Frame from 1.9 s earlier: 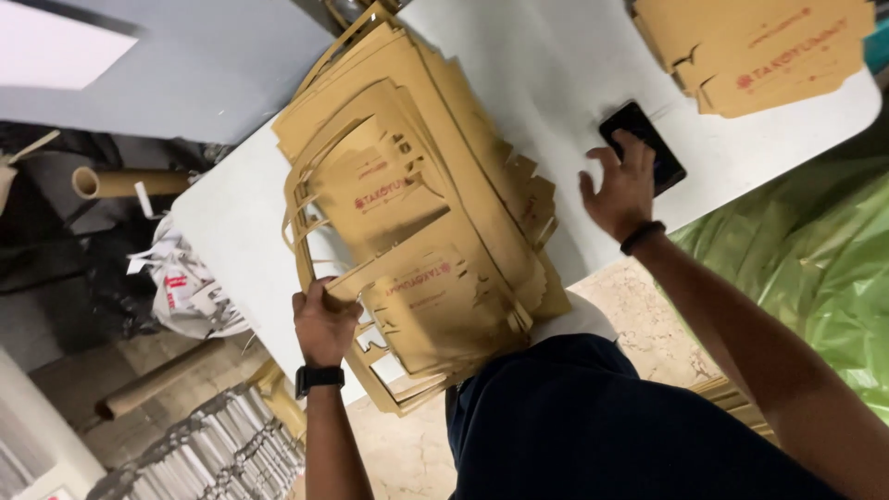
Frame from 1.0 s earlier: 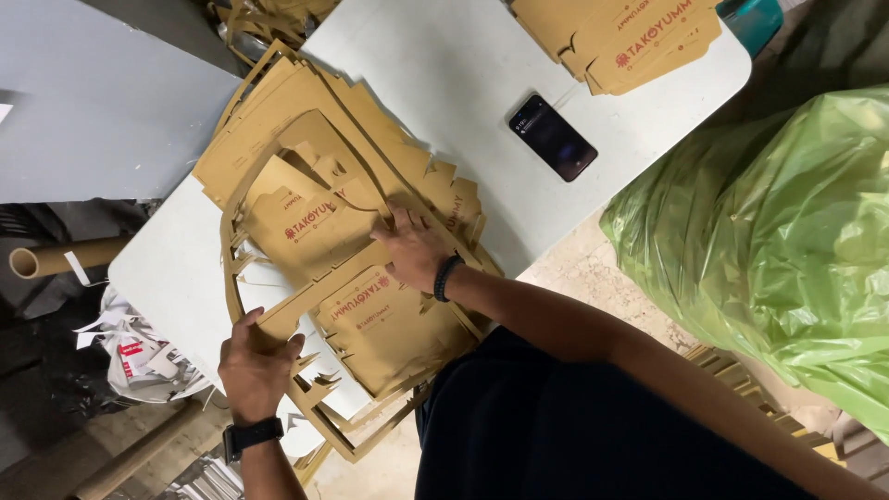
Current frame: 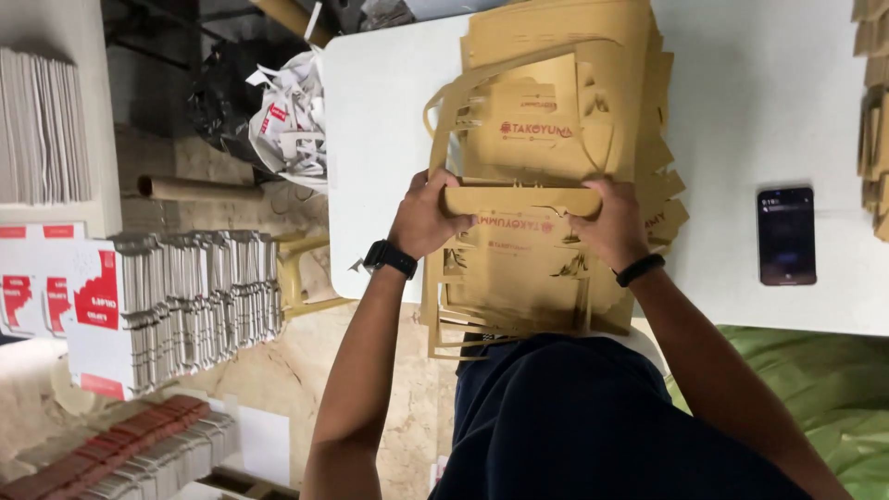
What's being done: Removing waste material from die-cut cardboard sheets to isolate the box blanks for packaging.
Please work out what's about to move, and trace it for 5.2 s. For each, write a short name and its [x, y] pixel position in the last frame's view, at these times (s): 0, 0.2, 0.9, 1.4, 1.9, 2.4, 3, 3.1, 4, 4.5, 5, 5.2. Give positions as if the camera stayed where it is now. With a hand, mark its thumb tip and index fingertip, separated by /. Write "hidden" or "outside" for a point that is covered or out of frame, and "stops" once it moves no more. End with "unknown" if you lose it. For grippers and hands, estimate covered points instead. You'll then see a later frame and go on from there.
bundle of brown cardboard waste frames: [521, 200] [521, 200] [527, 198] [529, 198] [553, 156] [622, 72] [684, 5] [692, 16] [625, 47] [598, 74] [503, 121] [434, 78]
left hand: [472, 223]/[454, 185] [473, 222]/[455, 186] [471, 219]/[457, 183] [469, 222]/[460, 184] [471, 192]/[459, 138] [528, 137]/[524, 39] [585, 78]/outside [575, 80]/outside [518, 104]/[529, 15] [459, 143]/[457, 40] [389, 178]/[360, 104] [303, 161]/[265, 91]
right hand: [568, 218]/[584, 181] [568, 219]/[588, 184] [573, 221]/[595, 187] [572, 223]/[597, 186] [614, 188]/[638, 144] [710, 121]/[803, 32] [551, 233]/[549, 231] [562, 230]/[548, 232] [737, 200]/[685, 200] [628, 147]/[722, 17] [592, 161]/[615, 83] [526, 106]/[540, 25]

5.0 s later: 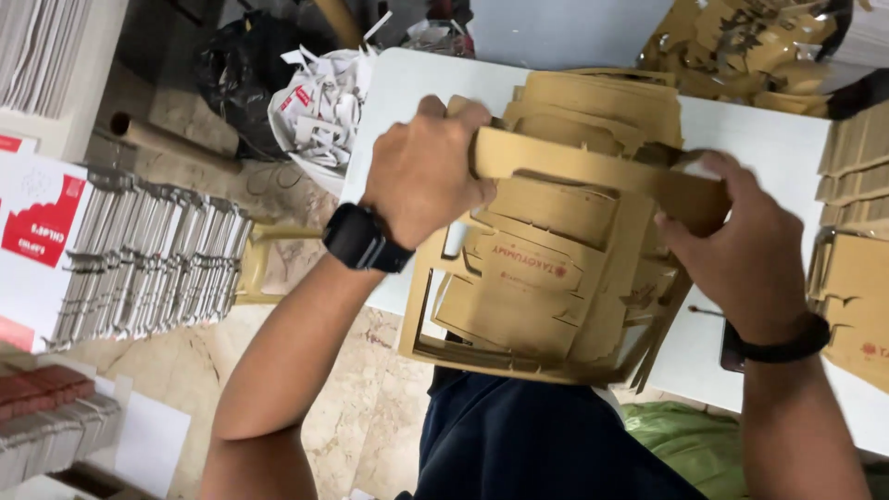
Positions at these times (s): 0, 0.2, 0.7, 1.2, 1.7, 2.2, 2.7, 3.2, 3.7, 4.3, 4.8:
bundle of brown cardboard waste frames: [583, 167] [544, 111] [365, 172] [358, 125] [412, 170] stops
single brown cardboard waste frame: hidden hidden hidden hidden [543, 238] [543, 238] [543, 238] [545, 245] [565, 232] [587, 258] [625, 256]
left hand: [484, 185]/[484, 112] [420, 145]/[413, 72] [275, 191]/[267, 142] [275, 134]/[274, 95] [361, 174]/[363, 151] [371, 178]/[361, 133] [425, 257]/[427, 241] [473, 288]/[458, 273] [505, 301]/[479, 282] [511, 307]/[490, 286] [504, 257]/[505, 265]
right hand: [662, 221]/[703, 162] [631, 159]/[672, 97] [431, 202]/[444, 149] [407, 155]/[419, 107] [439, 189]/[452, 169] [433, 187]/[454, 155] [537, 304]/[557, 294] [571, 335]/[595, 328] [613, 315]/[621, 324] [625, 349]/[628, 345] [709, 343]/[710, 324]

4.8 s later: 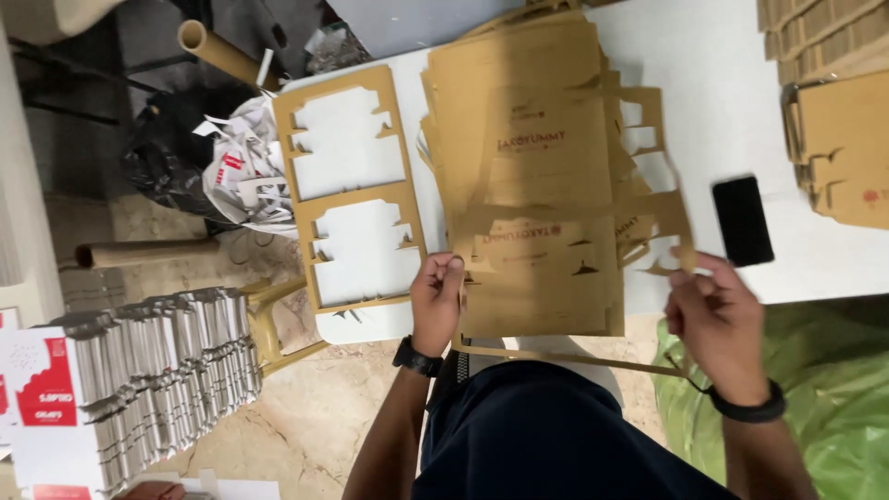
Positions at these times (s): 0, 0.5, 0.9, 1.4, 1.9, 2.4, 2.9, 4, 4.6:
single brown cardboard waste frame: [569, 212] [351, 229] [233, 130] [316, 170] [335, 190] [331, 194] [349, 195] stops
left hand: [455, 261]/[460, 267] [181, 351]/[197, 344] [110, 174]/[118, 173] [251, 237]/[256, 232] [281, 252]/[285, 250] [287, 244]/[272, 228] [319, 223]/[311, 200] [435, 323]/[434, 293] [477, 311]/[458, 303]
right hand: [677, 273]/[672, 253] [494, 311]/[478, 288] [308, 133]/[305, 122] [380, 218]/[393, 219] [393, 229]/[406, 230] [388, 227]/[405, 207] [397, 204]/[397, 180] [596, 291]/[613, 287] [588, 299]/[606, 294]

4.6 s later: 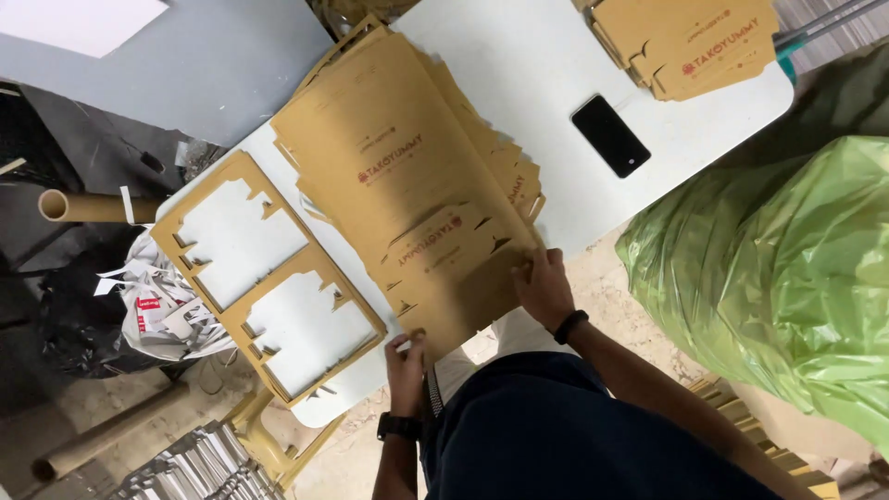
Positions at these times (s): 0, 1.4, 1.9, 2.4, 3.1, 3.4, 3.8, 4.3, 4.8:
brown Takoyummy box blank: [456, 278] [664, 308] [771, 165] outside [704, 17] [688, 28] stops
bunch of brown die-cut Takoyummy sheets: [399, 169] [399, 169] [399, 169] [399, 169] [414, 199] [415, 195] [422, 179] [422, 175] [415, 186]
right hand: [516, 271]/[529, 259] [697, 340]/[711, 309] [831, 200]/[836, 173] outside [754, 78]/[729, 45] [680, 113]/[688, 126] [506, 268]/[526, 237] [495, 274]/[515, 229] [484, 275]/[516, 230]

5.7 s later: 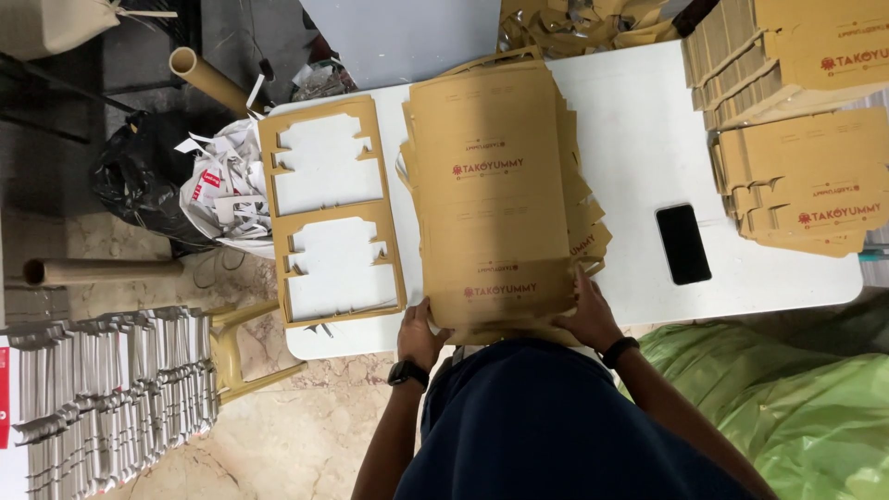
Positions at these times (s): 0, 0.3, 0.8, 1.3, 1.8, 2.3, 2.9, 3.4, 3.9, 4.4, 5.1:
left hand: [455, 335]/[428, 299] [461, 328]/[430, 301] [452, 323]/[434, 321] [465, 305]/[449, 312] [452, 279]/[444, 284] [443, 281]/[417, 281] [446, 294]/[424, 285] [451, 286]/[433, 284] [464, 293]/[453, 283] [455, 291]/[447, 281] [464, 342]/[430, 299]
right hand: [544, 312]/[569, 262] [548, 298]/[574, 271] [557, 301]/[584, 290] [548, 307]/[558, 292] [543, 283]/[557, 267] [542, 283]/[565, 266] [542, 286]/[571, 266] [551, 277]/[568, 269] [561, 267]/[581, 260] [571, 284]/[587, 273] [557, 332]/[556, 285]

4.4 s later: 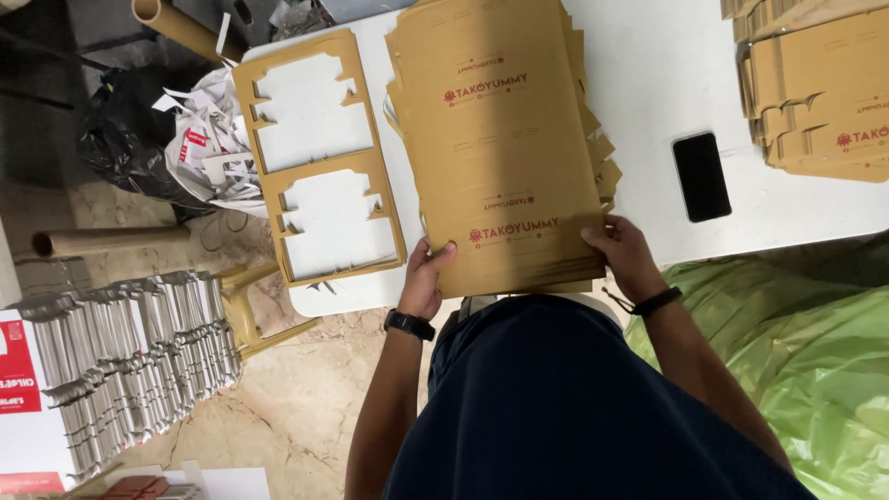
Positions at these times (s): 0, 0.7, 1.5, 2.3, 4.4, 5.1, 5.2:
bunch of brown die-cut Takoyummy sheets: [497, 139] [495, 149] [497, 153] [485, 156] [307, 294] [496, 210] [496, 185]
left hand: [455, 244]/[447, 234] [469, 296]/[432, 253] [461, 266]/[447, 263] [434, 255]/[434, 246] [125, 419]/[87, 340] [337, 231]/[315, 209] [324, 234]/[303, 206]
right hand: [580, 230]/[597, 217] [565, 281]/[564, 232] [563, 253]/[594, 237] [574, 220]/[574, 230] [529, 201]/[499, 216] [658, 181]/[648, 149] [685, 185]/[673, 153]

